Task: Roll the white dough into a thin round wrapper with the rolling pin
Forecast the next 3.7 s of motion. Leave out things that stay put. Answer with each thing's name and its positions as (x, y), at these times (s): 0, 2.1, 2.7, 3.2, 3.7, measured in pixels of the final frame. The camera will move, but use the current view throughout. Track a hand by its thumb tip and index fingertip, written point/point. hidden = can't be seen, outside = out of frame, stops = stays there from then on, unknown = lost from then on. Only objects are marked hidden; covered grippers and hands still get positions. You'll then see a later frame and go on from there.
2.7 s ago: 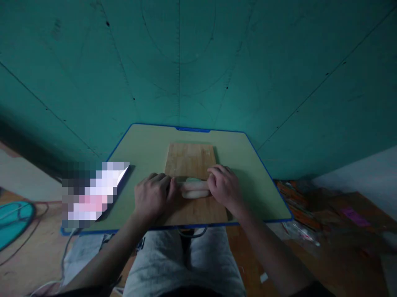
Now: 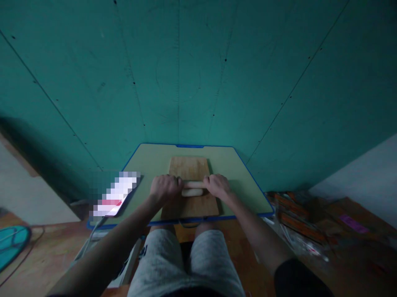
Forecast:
left hand: (177, 178)/(175, 184) (183, 184)/(174, 187) (177, 177)/(172, 181) stops

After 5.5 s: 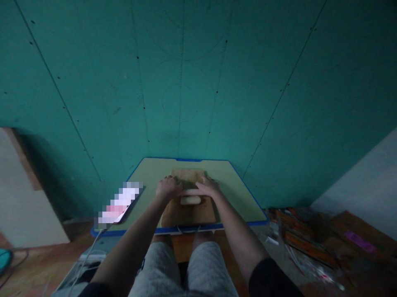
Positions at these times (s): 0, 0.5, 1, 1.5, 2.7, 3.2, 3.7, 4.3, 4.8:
left hand: (182, 183)/(178, 185) (178, 187)/(175, 191) (178, 191)/(175, 196) (179, 197)/(176, 199) (181, 197)/(176, 191) unknown
right hand: (196, 183)/(201, 179) (202, 185)/(201, 188) (203, 188)/(202, 193) (202, 193)/(202, 196) (199, 188)/(201, 189) (197, 183)/(201, 181) (198, 177)/(200, 177) (198, 173)/(198, 174) (198, 177)/(200, 176)

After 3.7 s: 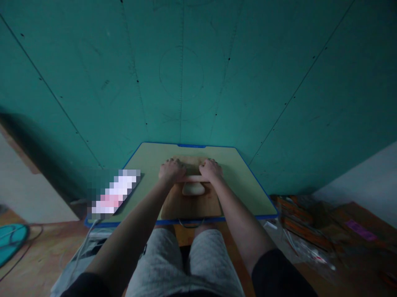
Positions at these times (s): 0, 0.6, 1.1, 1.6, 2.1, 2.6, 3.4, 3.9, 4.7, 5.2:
wooden rolling pin: (192, 179) (192, 177) (192, 178) (192, 184) (192, 192) (193, 195) (192, 188) (193, 191) (195, 196) (192, 186)
wooden cutting board: (192, 186) (192, 186) (192, 186) (192, 186) (192, 186) (192, 186) (192, 186) (192, 186) (192, 186) (190, 178)
left hand: (184, 167)/(180, 166) (181, 160)/(180, 161) (184, 165)/(179, 164) (188, 177)/(185, 180) (187, 198)/(185, 186) (185, 207)/(185, 192) (187, 178)/(184, 177) (188, 176)/(184, 170) (188, 186)/(187, 180) (185, 182)/(182, 185)
right hand: (201, 165)/(203, 164) (201, 160)/(202, 161) (202, 165)/(204, 164) (204, 175)/(203, 179) (204, 192)/(204, 180) (204, 202)/(206, 187) (201, 168)/(201, 172) (203, 175)/(204, 169) (205, 185)/(203, 182) (198, 173)/(202, 173)

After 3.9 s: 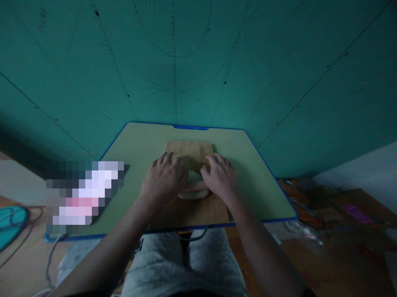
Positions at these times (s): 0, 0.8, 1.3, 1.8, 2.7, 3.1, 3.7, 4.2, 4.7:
wooden rolling pin: (192, 187) (194, 195) (191, 181) (187, 171) (189, 181) (189, 184) (192, 196) (190, 186) (190, 178)
white dough: (194, 188) (193, 181) (192, 174) (192, 179) (192, 188) (193, 188) (192, 181) (192, 183) (192, 186)
wooden cutting board: (190, 181) (190, 181) (188, 170) (189, 172) (190, 180) stops
left hand: (185, 169)/(180, 161) (185, 184)/(184, 173) (181, 176)/(179, 178) (179, 159)/(178, 158) (186, 174)/(185, 163) (186, 168)/(180, 160) (184, 182)/(182, 172) (182, 176)/(180, 174) unknown
right hand: (205, 167)/(205, 158) (207, 181)/(204, 175) (198, 165)/(203, 163) (195, 152)/(203, 149) (197, 159)/(205, 149) (199, 163)/(205, 151) (203, 180)/(205, 168) (201, 169)/(202, 162) (201, 156)/(201, 156)

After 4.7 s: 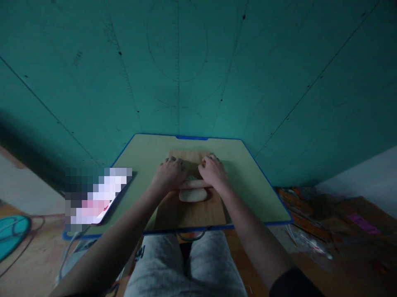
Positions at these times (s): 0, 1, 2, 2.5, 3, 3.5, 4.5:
wooden rolling pin: (192, 184) (194, 192) (193, 186) (194, 188) stops
right hand: (202, 164)/(201, 164) (206, 179)/(204, 179) (199, 173)/(203, 179) (204, 175)/(206, 180) (205, 181)/(205, 185) (201, 176)/(204, 182) (204, 179)/(205, 185)

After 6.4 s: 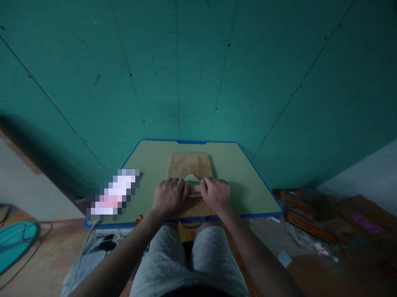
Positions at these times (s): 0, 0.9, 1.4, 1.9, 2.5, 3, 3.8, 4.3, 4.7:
wooden rolling pin: (194, 190) (194, 192) (194, 191) (192, 185) (192, 183) (192, 196) (192, 192) (189, 187) (155, 173)
left hand: (187, 184)/(181, 189) (187, 186)/(182, 192) (187, 187)/(182, 192) (187, 172)/(180, 174) (188, 173)/(182, 170) (187, 202)/(185, 186) (187, 192)/(182, 178) (179, 191)/(178, 185) (153, 183)/(152, 192)
right hand: (203, 180)/(204, 186) (204, 183)/(206, 189) (204, 183)/(205, 188) (203, 171)/(202, 167) (201, 169)/(202, 164) (206, 193)/(204, 185) (206, 187)/(203, 186) (201, 176)/(202, 164) (188, 200)/(186, 186)

